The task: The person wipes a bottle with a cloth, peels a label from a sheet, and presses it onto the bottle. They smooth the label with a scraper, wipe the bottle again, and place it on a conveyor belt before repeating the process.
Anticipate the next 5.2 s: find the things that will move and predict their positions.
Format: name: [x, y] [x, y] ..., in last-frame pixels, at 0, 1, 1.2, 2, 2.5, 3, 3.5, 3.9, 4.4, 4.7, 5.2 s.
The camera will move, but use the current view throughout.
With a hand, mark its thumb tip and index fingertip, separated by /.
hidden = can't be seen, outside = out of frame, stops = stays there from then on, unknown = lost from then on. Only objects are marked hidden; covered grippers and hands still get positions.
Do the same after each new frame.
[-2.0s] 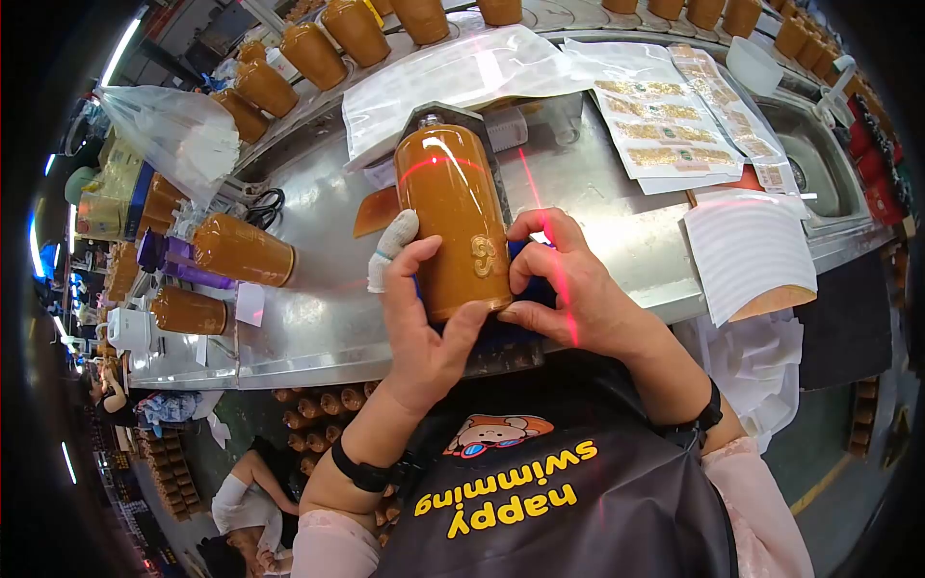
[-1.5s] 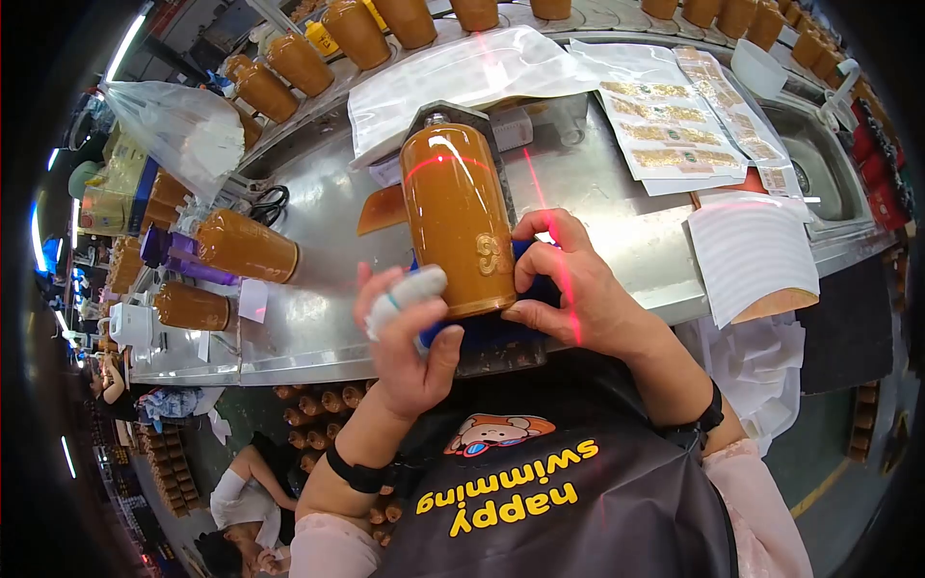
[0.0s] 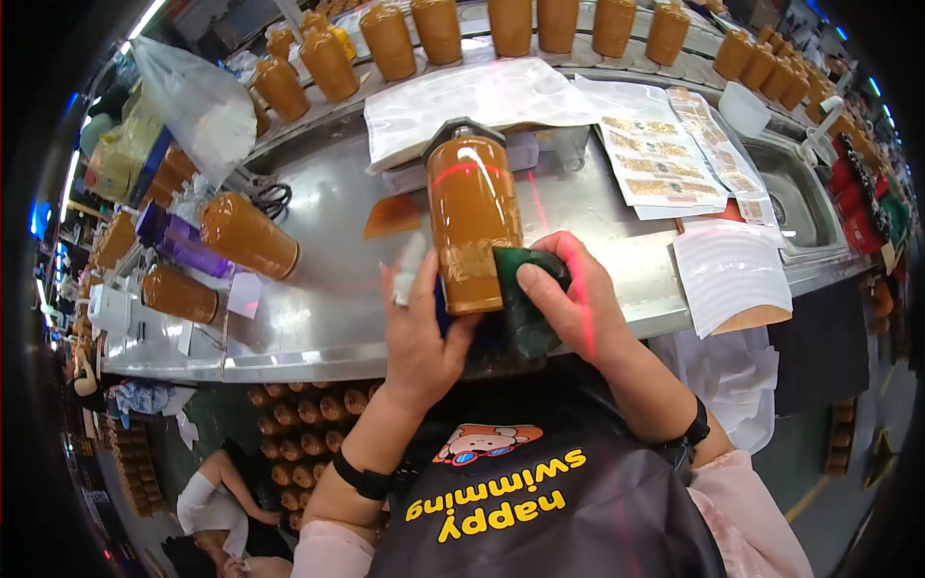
brown ceramic bottle: [474, 221] [471, 220] [480, 217] [462, 235] [460, 239] [457, 220] [452, 228] [476, 223] [472, 224] [471, 221] [469, 215]
small gold decal label: hidden hidden hidden hidden hidden hidden hidden [515, 204] [476, 213] [474, 210] [471, 199]
left hand: [480, 314]/[434, 251] [483, 313]/[432, 246] [484, 330]/[487, 290] [420, 297]/[403, 256] [420, 305]/[399, 262] [460, 290]/[441, 242] [492, 337]/[425, 242] [498, 317]/[427, 231] [465, 221]/[418, 169] [449, 195]/[427, 169] [464, 188]/[432, 161]
right hand: [521, 271]/[529, 262] [527, 278]/[535, 266] [533, 276]/[535, 260] [728, 154]/[745, 162] [744, 145]/[749, 147] [687, 110]/[688, 109] [611, 98]/[608, 83] [537, 192]/[545, 170] [470, 188]/[475, 169] [499, 192]/[486, 148] [501, 233]/[483, 174]

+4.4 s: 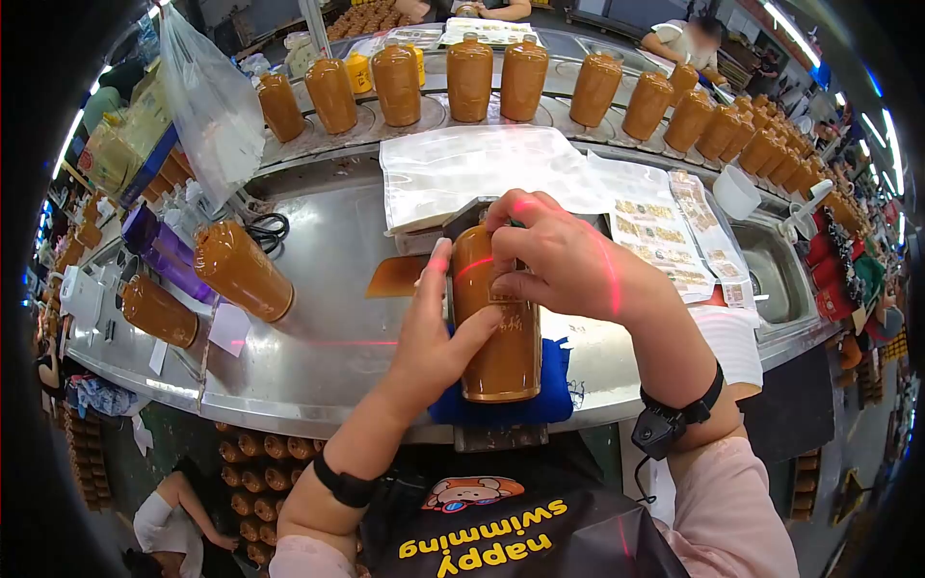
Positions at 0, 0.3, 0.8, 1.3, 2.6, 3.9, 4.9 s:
green scraper: hidden hidden hidden hidden hidden [558, 256] [498, 269]
small gold decal label: [504, 306] [498, 300] [499, 291] [499, 287] [501, 291] [498, 292] [494, 290]
left hand: [493, 312]/[445, 246] [481, 284]/[451, 245] [496, 280]/[457, 238] [493, 281]/[452, 239] [483, 259]/[463, 233] [479, 267]/[459, 237] [503, 399]/[446, 316]
right hand: [504, 283]/[513, 265] [533, 292]/[530, 249] [525, 327]/[520, 272] [524, 331]/[521, 270] [556, 299]/[523, 257] [552, 268]/[559, 245] [510, 283]/[508, 264]

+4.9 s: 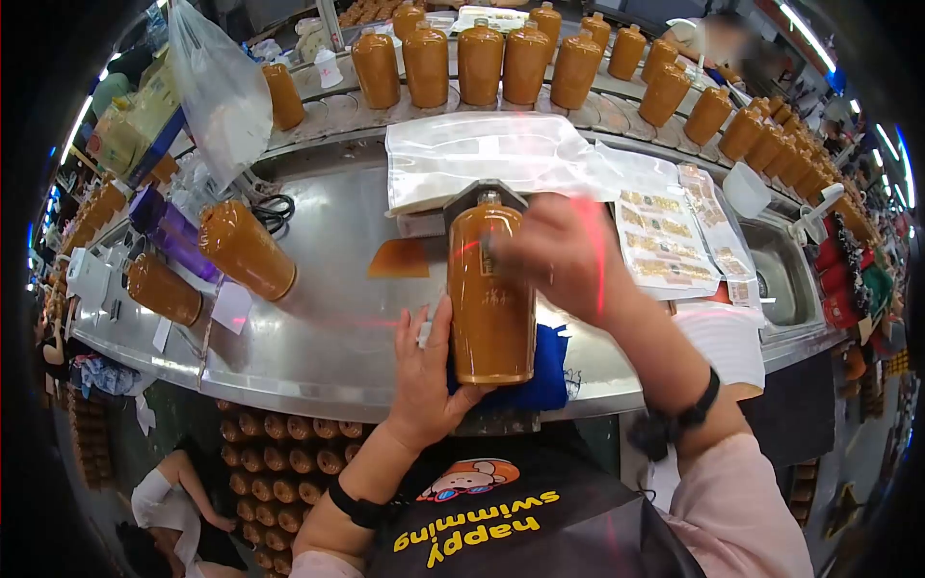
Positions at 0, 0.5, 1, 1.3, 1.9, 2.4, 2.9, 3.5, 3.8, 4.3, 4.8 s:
brown ceramic bottle: [491, 293] [492, 290] [498, 296] [474, 312] [300, 163] stops
green scraper: [499, 253] [563, 256] [585, 277] [623, 287] [645, 154] hidden hidden hidden hidden hidden hidden
small gold decal label: [494, 275] [497, 264] [510, 268] [481, 306] hidden hidden hidden hidden hidden hidden hidden
black scissors: [270, 211] [270, 211] [270, 211] [270, 211] [270, 211] [270, 211] [270, 211] [263, 192] [211, 187] hidden hidden
brown ceramic bottle: [283, 95] [283, 95] [283, 95] [283, 95] [283, 95] [283, 95] [446, 60] [509, 66] [513, 46] [517, 23] [557, 44]
left hand: [499, 385]/[446, 300] [497, 361]/[494, 288] [496, 186]/[508, 212] [437, 207]/[455, 208] [283, 118]/[273, 130] [332, 182]/[329, 170] [200, 229]/[207, 225] [263, 219]/[265, 203] [223, 196]/[218, 187] unknown
right hand: [511, 268]/[508, 248] [554, 260]/[561, 248] [577, 256]/[587, 249] [616, 270]/[623, 262] [646, 135]/[626, 112] [509, 50]/[498, 27] [514, 34]/[519, 17] [585, 43]/[595, 43] [610, 30]/[623, 34] [625, 3]/[639, 10] [652, 16]/[668, 23]

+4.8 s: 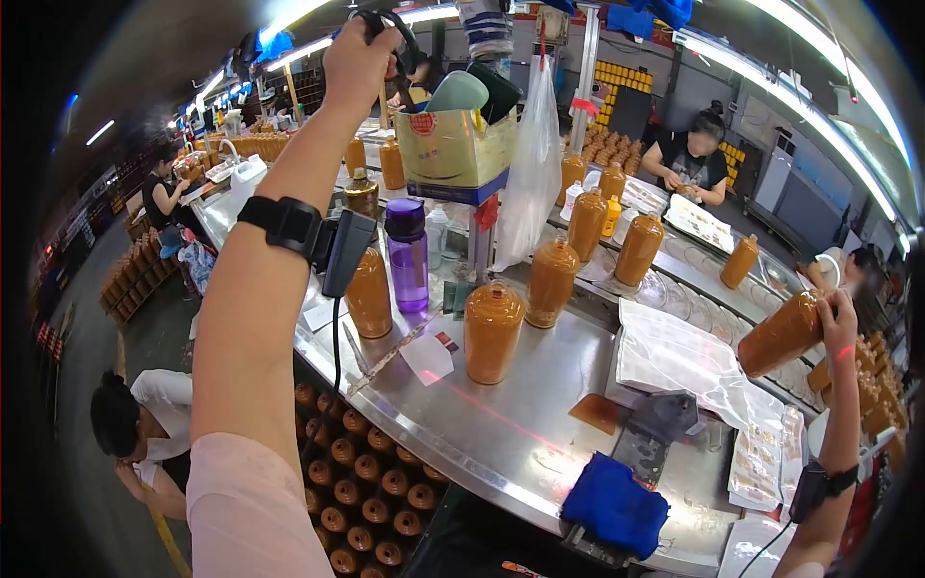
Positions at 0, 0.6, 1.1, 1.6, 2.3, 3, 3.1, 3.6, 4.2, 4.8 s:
green scraper: hidden hidden [742, 473] [679, 485] hidden hidden hidden hidden hidden [751, 442]
brown ceramic bottle: [782, 334] [780, 375] [692, 495] [652, 477] [649, 470] [647, 469] [633, 420] [564, 330] stops
brown ceramic bottle: hidden hidden hidden hidden [696, 276] [696, 276] [696, 276] [696, 276] [715, 281] [745, 471]
left hand: [400, 31]/[393, 38] [400, 94]/[381, 74] [637, 557]/[681, 477] [621, 534]/[661, 461] [634, 402]/[643, 383] [676, 442]/[659, 421] [654, 409]/[636, 374] [583, 351]/[544, 295] [609, 487]/[598, 426] [715, 440]/[713, 414]
right hand: [822, 302]/[829, 309] [821, 333]/[826, 340] [735, 423]/[727, 426] [698, 431]/[678, 424] [719, 429]/[710, 414] [732, 436]/[730, 420] [750, 401]/[747, 387] [699, 257]/[697, 229] [707, 254]/[714, 254] [748, 382]/[734, 383]

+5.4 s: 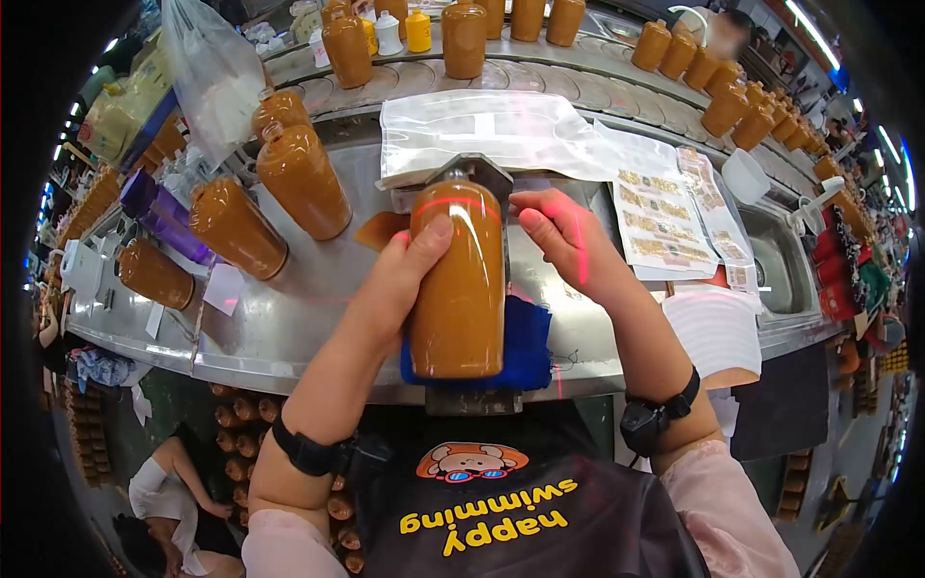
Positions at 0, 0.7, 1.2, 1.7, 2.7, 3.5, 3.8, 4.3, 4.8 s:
brown ceramic bottle: [457, 277] [354, 286] [256, 278] stops
brown ceramic bottle: [464, 39] [464, 39] [464, 39] [466, 18] [465, 272] stops
large gold character decal: hidden hidden hidden hidden hidden [504, 165] [498, 171] [503, 150] [541, 128]
left hand: [441, 215]/[465, 228] [325, 259]/[358, 239] [279, 298]/[207, 296] [267, 342]/[199, 303] [455, 223]/[479, 229] [395, 165]/[405, 186] [393, 174]/[404, 185] [393, 193]/[401, 193] [394, 191]/[403, 189]
right hand: [523, 216]/[513, 199] [583, 129]/[573, 119] [506, 25]/outside [494, 15]/[506, 11] [534, 199]/[522, 187] [548, 182]/[537, 166] [536, 179]/[528, 170] [532, 144]/[530, 142] [559, 123]/[580, 122]

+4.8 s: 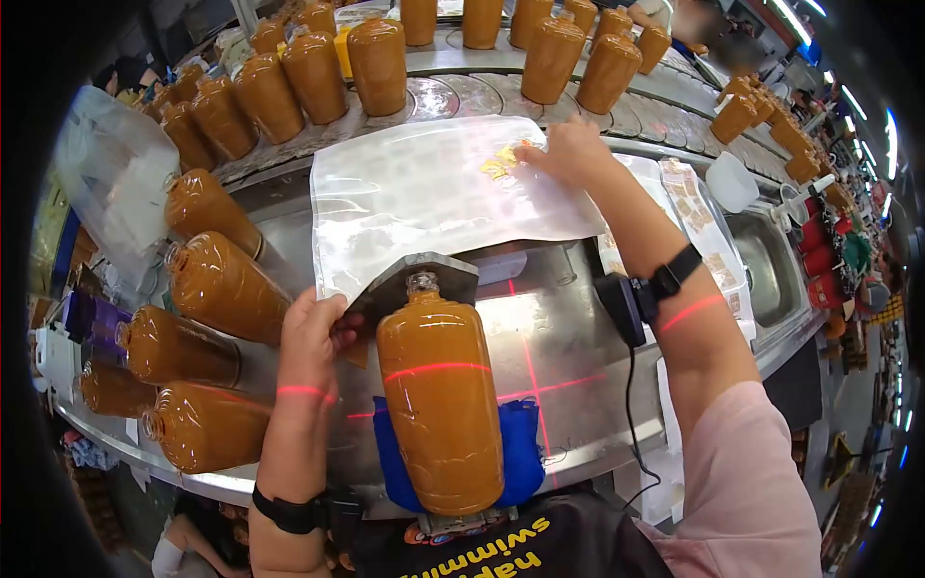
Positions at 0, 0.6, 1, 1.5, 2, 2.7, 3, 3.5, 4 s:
large gold character decal: [506, 162] [535, 137] [559, 375] [486, 448] [448, 398] [450, 401] [450, 400] [448, 394] [448, 387]
left hand: [337, 296]/[347, 285] [340, 331]/[329, 297] [468, 492]/[410, 429] [484, 518]/[391, 419] [449, 432]/[381, 339] [447, 434]/[383, 337] [450, 432]/[384, 337] [439, 436]/[382, 337] [422, 426]/[382, 337]
right hand: [528, 155]/[552, 149] [549, 125]/[555, 123] [588, 332]/[603, 323] [491, 401]/[508, 385] [451, 358]/[463, 341] [453, 353]/[464, 337] [452, 349]/[463, 333] [496, 340]/[483, 296] [491, 419]/[490, 314]

